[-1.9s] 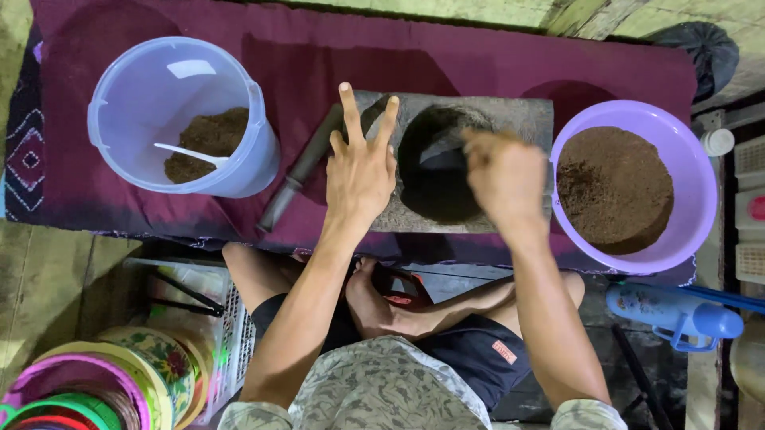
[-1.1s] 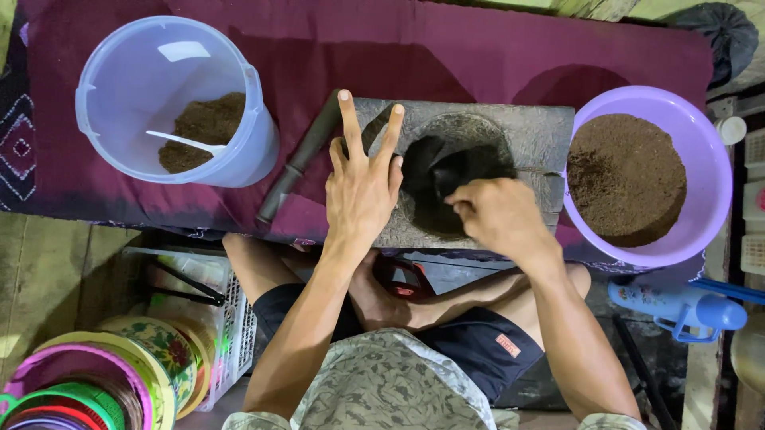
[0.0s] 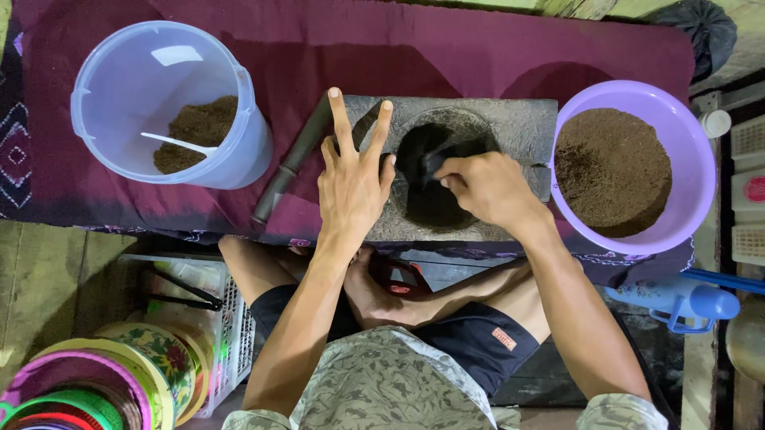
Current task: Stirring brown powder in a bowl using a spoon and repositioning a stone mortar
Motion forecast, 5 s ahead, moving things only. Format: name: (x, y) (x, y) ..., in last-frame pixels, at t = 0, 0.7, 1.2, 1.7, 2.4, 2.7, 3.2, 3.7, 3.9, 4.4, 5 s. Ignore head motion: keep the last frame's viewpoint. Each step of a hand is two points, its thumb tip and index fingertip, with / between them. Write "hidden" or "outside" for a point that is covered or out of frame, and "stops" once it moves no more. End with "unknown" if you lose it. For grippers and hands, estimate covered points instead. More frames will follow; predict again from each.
metal spoon: (432, 170) (445, 166) (452, 183) (449, 207) (460, 179) (566, 148) (707, 196) (643, 185) (639, 186) (641, 204) (612, 208)
left hand: (388, 159)/(387, 102) (387, 157)/(388, 101) (387, 160)/(386, 103) (385, 158)/(388, 101) (382, 130)/(386, 86) (458, 83)/(475, 66) (616, 118)/(647, 113) (608, 125)/(627, 125) (616, 128)/(634, 127) (623, 141)/(631, 135) (623, 167)/(630, 162)
right hand: (449, 179)/(441, 178) (470, 180)/(466, 179) (470, 202)/(468, 187) (473, 204)/(464, 207) (497, 183)/(480, 179) (629, 159)/(604, 158) (758, 229)/(736, 213) (652, 222)/(657, 203) (649, 225)/(650, 206) (664, 226)/(656, 210) (629, 225)/(634, 225)

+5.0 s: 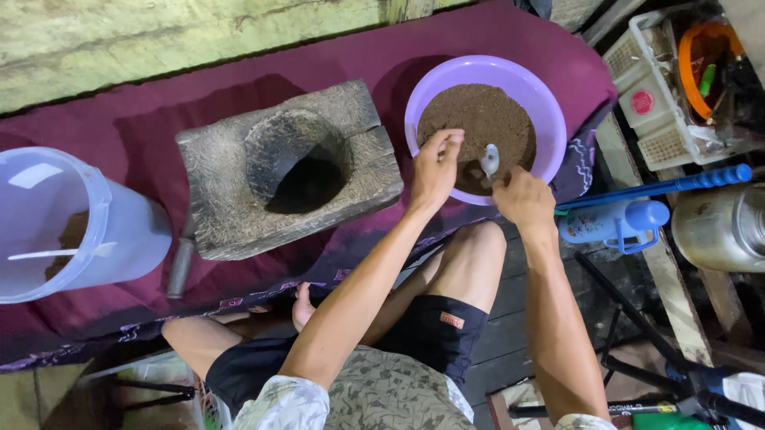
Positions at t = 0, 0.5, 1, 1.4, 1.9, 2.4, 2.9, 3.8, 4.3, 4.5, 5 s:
rectangular stone mortar: (290, 167) (290, 167) (278, 170) (278, 175) (234, 179) (259, 177) (268, 181) (269, 174) (264, 177) stops
left hand: (456, 137)/(463, 131) (246, 142)/(217, 105) (205, 198)/(153, 155) (183, 206)/(156, 159) (133, 219)/(95, 168) (146, 219)/(110, 169) (156, 222)/(121, 173) (178, 196)/(136, 157) (437, 132)/(434, 90) (431, 127)/(407, 101) (422, 138)/(409, 114)
right hand: (500, 182)/(510, 179) (374, 132)/(384, 101) (342, 152)/(341, 93) (354, 153)/(353, 111) (314, 170)/(297, 114) (355, 155)/(343, 109) (346, 167)/(331, 110) (350, 156)/(347, 107) (489, 140)/(500, 116) (501, 170)/(519, 170) (495, 187)/(506, 190)

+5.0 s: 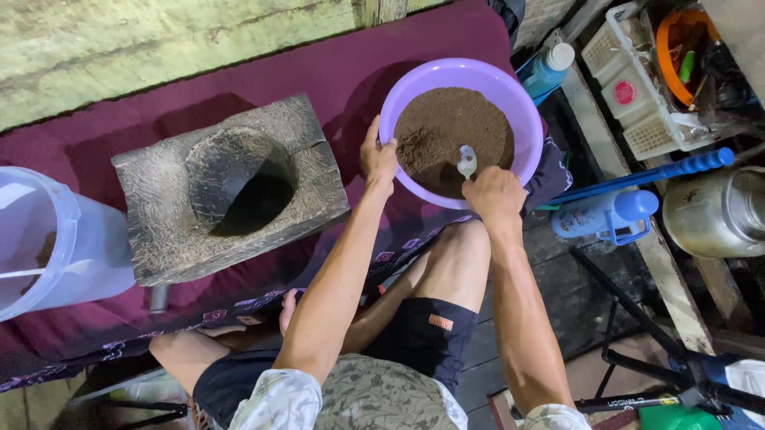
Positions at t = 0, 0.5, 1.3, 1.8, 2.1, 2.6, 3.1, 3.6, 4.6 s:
metal spoon: (467, 173) (480, 158) (422, 186) (425, 176) (470, 167) (448, 170) (434, 154) (449, 137) (427, 146)
left hand: (393, 140)/(378, 116) (378, 142)/(378, 128) (372, 140)/(379, 138) (384, 152)/(379, 138) (388, 154)/(372, 136) (383, 137)/(374, 115) (382, 140)/(372, 117) (381, 142)/(369, 121) (384, 164)/(375, 152)
right hand: (471, 185)/(482, 187) (485, 171)/(490, 173) (439, 195)/(434, 193) (447, 187)/(441, 185) (494, 177)/(489, 170) (470, 175)/(466, 171) (450, 160)/(446, 156) (465, 143)/(472, 142) (443, 147)/(446, 150)

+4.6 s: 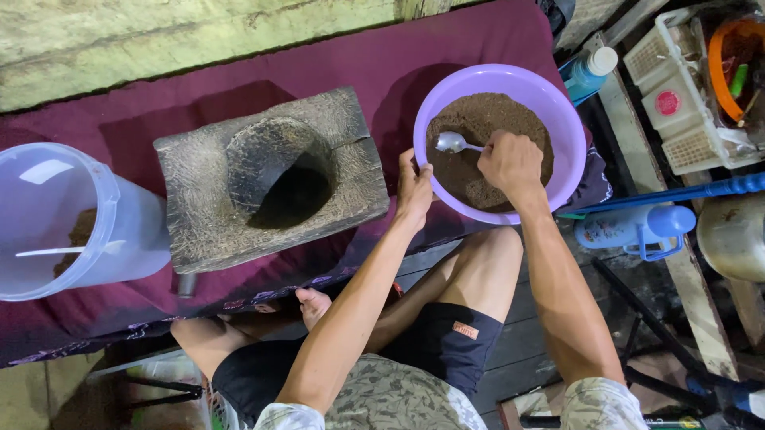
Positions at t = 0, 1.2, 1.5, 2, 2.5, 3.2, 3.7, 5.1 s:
metal spoon: (470, 147) (471, 151) (492, 156) (466, 165) (477, 139) (471, 167) (463, 148) (465, 169)
left hand: (426, 163)/(416, 150) (423, 140)/(422, 134) (414, 134)/(409, 131) (422, 132)/(423, 127) (420, 146)/(414, 142) (426, 118)/(420, 107) (419, 135)/(415, 127) (414, 124)/(411, 114)
right hand: (489, 149)/(492, 152) (490, 147)/(487, 147) (522, 152)/(514, 154) (485, 158)/(485, 159) (496, 136)/(495, 136) (496, 163)/(492, 162) (483, 139)/(483, 143) (490, 163)/(484, 164)

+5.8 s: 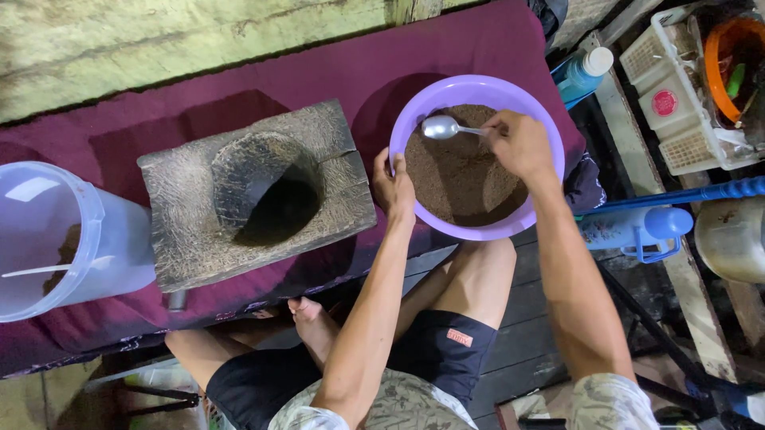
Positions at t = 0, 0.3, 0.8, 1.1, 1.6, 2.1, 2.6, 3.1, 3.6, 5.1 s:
metal spoon: (464, 130) (506, 173) (490, 175) (474, 161) (460, 139) (485, 162) (469, 188) (445, 155) (482, 135) (492, 122)
left hand: (398, 154)/(389, 146) (399, 143)/(391, 131) (400, 145)/(393, 124) (399, 145)/(391, 124) (396, 151)/(391, 133) (395, 157)/(392, 148) (399, 150)/(399, 144) (394, 150)/(399, 144) (395, 163)/(395, 158) (400, 152)/(396, 147)
right hand: (490, 131)/(484, 127) (532, 162)/(529, 169) (509, 165)/(508, 163) (495, 150)/(494, 150) (487, 128)/(485, 130) (515, 154)/(511, 152) (489, 176)/(490, 177) (469, 140)/(466, 144) (513, 134)/(507, 135) (517, 128)/(510, 127)

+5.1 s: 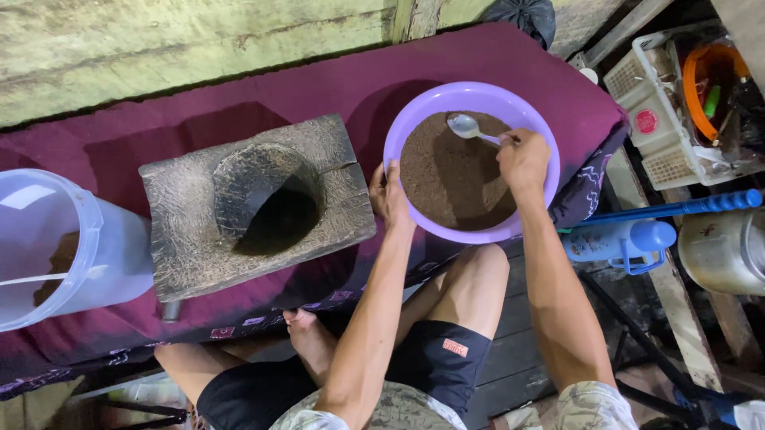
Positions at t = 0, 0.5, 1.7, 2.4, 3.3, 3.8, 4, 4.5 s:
metal spoon: (483, 135) (489, 155) (478, 149) (448, 147) (438, 169) (480, 136) (474, 200) (460, 193)
left hand: (394, 162)/(391, 157) (394, 166)/(390, 165) (392, 157)/(391, 151) (394, 154)/(393, 146) (392, 156)/(393, 148) (394, 156)/(392, 148) (395, 157)/(392, 151) (397, 180)/(388, 174)
right hand: (506, 141)/(500, 139) (515, 166)/(509, 161) (511, 151)/(502, 150) (474, 139)/(471, 139) (464, 158)/(460, 161) (510, 133)/(505, 129) (505, 188)/(499, 189) (483, 181)/(481, 185)

